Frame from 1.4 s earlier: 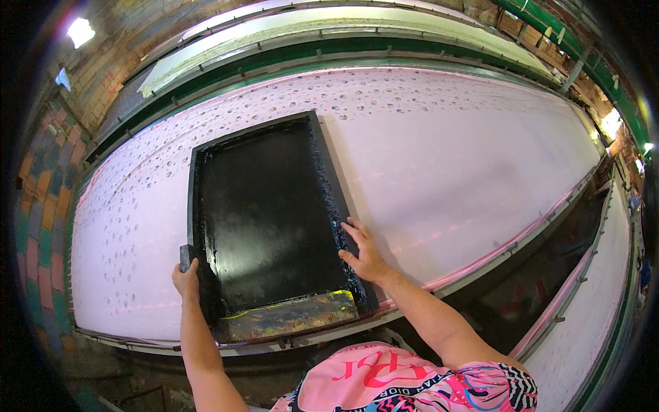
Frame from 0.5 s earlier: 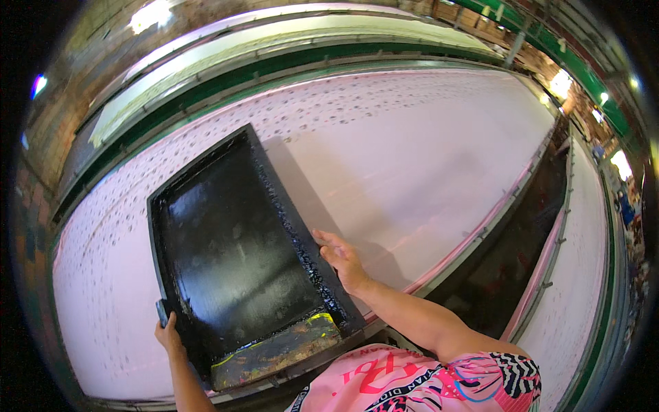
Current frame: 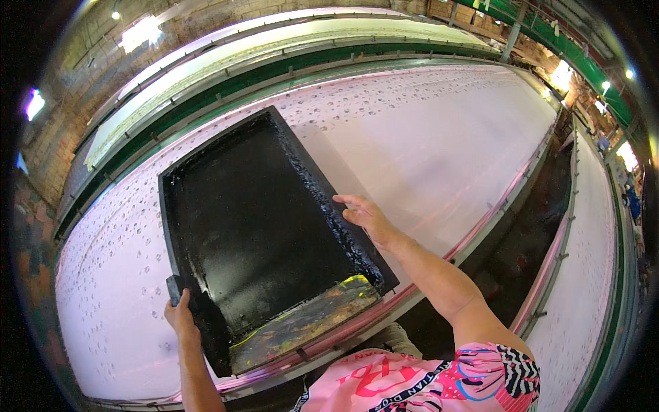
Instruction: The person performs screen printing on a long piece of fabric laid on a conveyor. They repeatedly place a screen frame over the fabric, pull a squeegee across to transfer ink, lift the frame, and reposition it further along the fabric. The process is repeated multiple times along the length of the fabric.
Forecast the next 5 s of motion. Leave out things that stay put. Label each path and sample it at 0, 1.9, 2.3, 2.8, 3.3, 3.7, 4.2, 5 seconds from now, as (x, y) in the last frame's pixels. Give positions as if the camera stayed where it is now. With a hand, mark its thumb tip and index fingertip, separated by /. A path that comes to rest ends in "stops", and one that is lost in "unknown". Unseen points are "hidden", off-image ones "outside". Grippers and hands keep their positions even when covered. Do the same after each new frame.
black screen printing frame: (263, 232) (372, 192) (377, 186) (379, 190) (369, 183) (362, 183) (366, 187) (381, 199)
paint-stained wooden squeegee: (306, 324) (432, 249) (429, 248) (400, 220) (347, 147) (331, 123) (343, 131) (422, 232)
left hand: (186, 291)/(184, 292) (321, 242)/(313, 254) (313, 232)/(302, 234) (314, 239)/(304, 235) (317, 243)/(303, 243) (319, 246)/(302, 248) (316, 246)/(302, 247) (313, 233)/(296, 237)
right hand: (341, 213)/(333, 199) (446, 255)/(434, 249) (437, 248)/(423, 247) (406, 224)/(392, 220) (347, 151)/(334, 151) (333, 126)/(321, 126) (345, 134)/(336, 136) (424, 234)/(414, 234)

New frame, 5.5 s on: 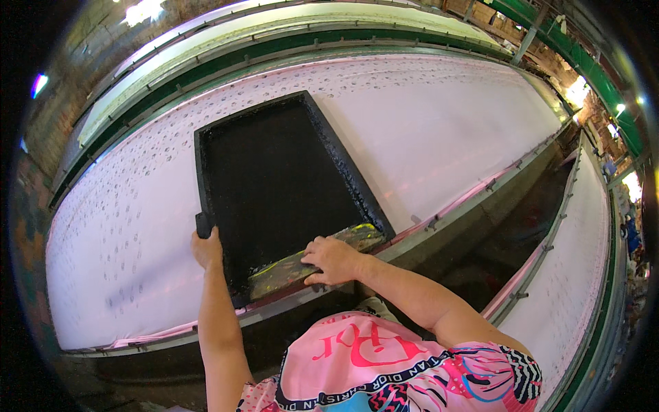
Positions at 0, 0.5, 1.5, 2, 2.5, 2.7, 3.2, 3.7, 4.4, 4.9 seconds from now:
black screen printing frame: (283, 191) (280, 182) (287, 175) (356, 139) (427, 122) (437, 122) (441, 123) (433, 131) (442, 126) (440, 125)
paint-stained wooden squeegee: (317, 261) (318, 260) (319, 259) (406, 201) (475, 172) (484, 171) (486, 170) (479, 178) (482, 170) (463, 151)
left hand: (213, 227)/(200, 231) (205, 235)/(197, 244) (203, 237)/(200, 241) (263, 190)/(260, 192) (376, 157)/(371, 161) (393, 156)/(387, 159) (405, 155)/(398, 157) (407, 155)/(397, 159) (412, 141)/(396, 145) (407, 147)/(396, 147)
right hand: (308, 281)/(307, 262) (349, 201)/(348, 178) (362, 171)/(357, 162) (421, 132)/(414, 123) (473, 125)/(465, 123) (483, 126)/(474, 124) (485, 129)/(477, 127) (493, 182)/(484, 171) (484, 172)/(476, 171) (464, 158)/(454, 151)

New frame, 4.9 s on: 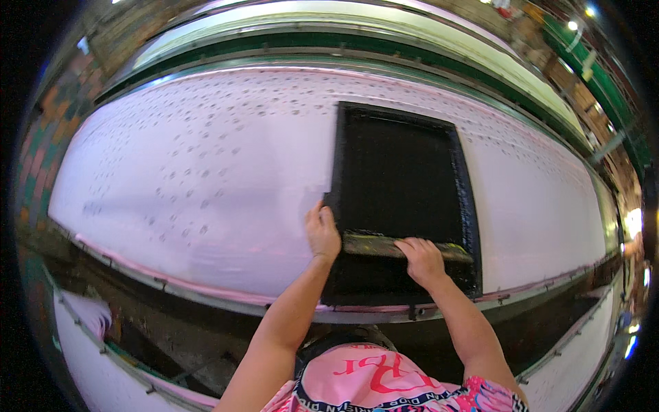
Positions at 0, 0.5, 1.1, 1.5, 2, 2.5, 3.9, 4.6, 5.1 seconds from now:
black screen printing frame: (402, 198) (400, 195) (397, 190) (399, 198) (403, 209) (407, 210) (408, 203) (444, 199) (518, 203)
paint-stained wooden squeegee: (408, 248) (407, 154) (409, 121) (414, 134) (420, 209) (415, 278) (405, 294) (443, 283) (522, 268)
left hand: (325, 208)/(321, 201) (320, 215)/(312, 210) (323, 217)/(310, 215) (320, 216)/(310, 212) (320, 206)/(314, 203) (335, 208)/(317, 206) (316, 218)/(306, 216) (342, 209)/(338, 207) (462, 210)/(457, 208)
right hand: (412, 257)/(399, 242) (405, 160)/(394, 152) (410, 126)/(400, 121) (407, 140)/(405, 135) (415, 213)/(411, 207) (412, 282)/(406, 273) (474, 237)/(474, 227) (504, 221)/(499, 210) (552, 217)/(543, 211)

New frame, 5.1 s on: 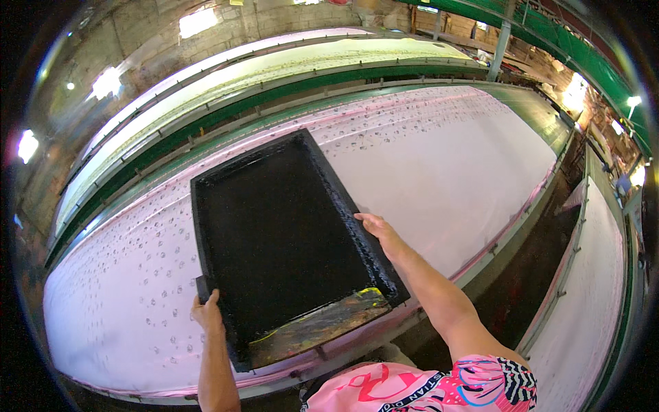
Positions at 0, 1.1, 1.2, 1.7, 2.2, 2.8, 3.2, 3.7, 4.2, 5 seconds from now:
black screen printing frame: (286, 242) (358, 217) (352, 223) (358, 227) (359, 235) (356, 229) (353, 227) (349, 225) (351, 224) (360, 233)
paint-stained wooden squeegee: (321, 327) (404, 297) (403, 298) (403, 290) (405, 293) (368, 242) (335, 187) (324, 160) (331, 166) (395, 271)
left hand: (216, 291)/(212, 291) (297, 277)/(289, 278) (298, 278)/(290, 279) (301, 270)/(290, 275) (290, 266)/(285, 267) (288, 273)/(284, 270) (288, 282)/(281, 279) (289, 284)/(280, 285) (288, 282)/(282, 282) (295, 267)/(278, 269)
right hand: (363, 220)/(354, 217) (432, 214)/(427, 206) (426, 232)/(423, 218) (417, 291)/(404, 286) (414, 293)/(399, 290) (371, 243)/(358, 240) (338, 188)/(330, 187) (330, 159)/(319, 159) (335, 167)/(327, 166) (400, 271)/(388, 271)

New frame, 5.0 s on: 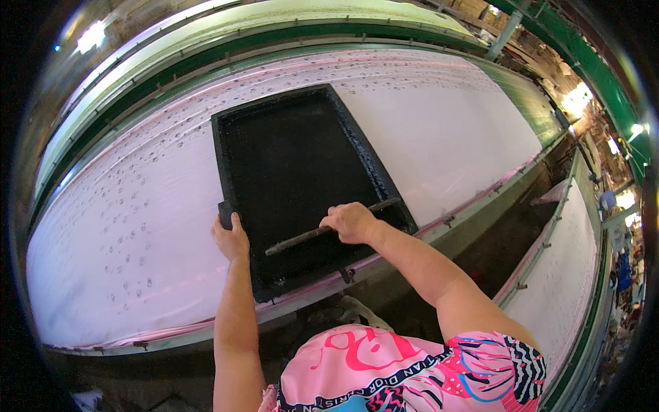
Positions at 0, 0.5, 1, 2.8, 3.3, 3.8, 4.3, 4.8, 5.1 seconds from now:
black screen printing frame: (304, 183) (306, 180) (307, 174) (423, 131) (451, 126) (457, 127) (443, 137) (454, 137) (456, 136)
paint-stained wooden squeegee: (333, 227) (342, 252) (346, 252) (467, 184) (492, 177) (495, 176) (489, 181) (485, 172) (485, 179)
left hand: (233, 213)/(218, 215) (237, 217)/(223, 220) (226, 224)/(217, 233) (358, 164)/(350, 168) (414, 157)/(408, 161) (424, 156)/(417, 159) (421, 159)/(413, 163) (424, 149)/(412, 156) (425, 146)/(410, 149)
right hand: (339, 227)/(326, 226) (338, 272)/(336, 251) (378, 197)/(376, 178) (470, 127)/(456, 126) (492, 132)/(482, 130) (496, 134)/(486, 133) (498, 181)/(493, 173) (488, 175)/(480, 173) (491, 180)/(483, 177)

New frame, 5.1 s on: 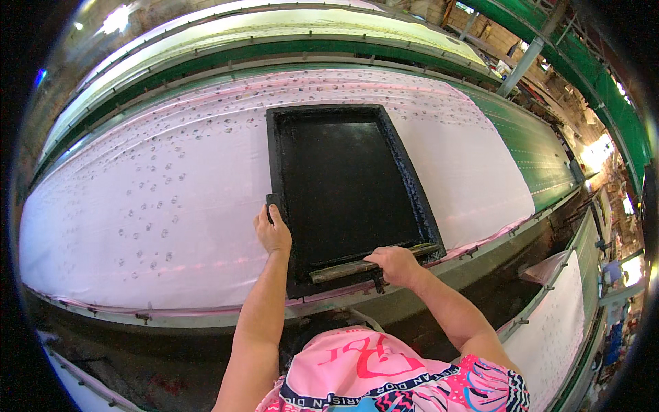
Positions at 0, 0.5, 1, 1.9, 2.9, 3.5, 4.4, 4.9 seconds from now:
black screen printing frame: (345, 191) (345, 190) (341, 180) (340, 182) (347, 194) (339, 188) (349, 186) (358, 182)
paint-stained wooden squeegee: (373, 264) (355, 211) (334, 138) (336, 125) (372, 255) (378, 263) (369, 273) (368, 268)
left hand: (272, 206)/(264, 205) (270, 210)/(263, 208) (269, 216)/(260, 217) (267, 218)/(259, 219) (278, 206)/(259, 204) (269, 214)/(256, 218) (265, 222)/(255, 225) (261, 219)/(255, 220)
right hand: (382, 266)/(368, 259) (358, 214)/(346, 207) (337, 140)/(327, 137) (338, 125)/(330, 123) (374, 259)/(364, 253) (402, 250)/(393, 239) (420, 206)/(420, 196) (428, 191)/(423, 180)

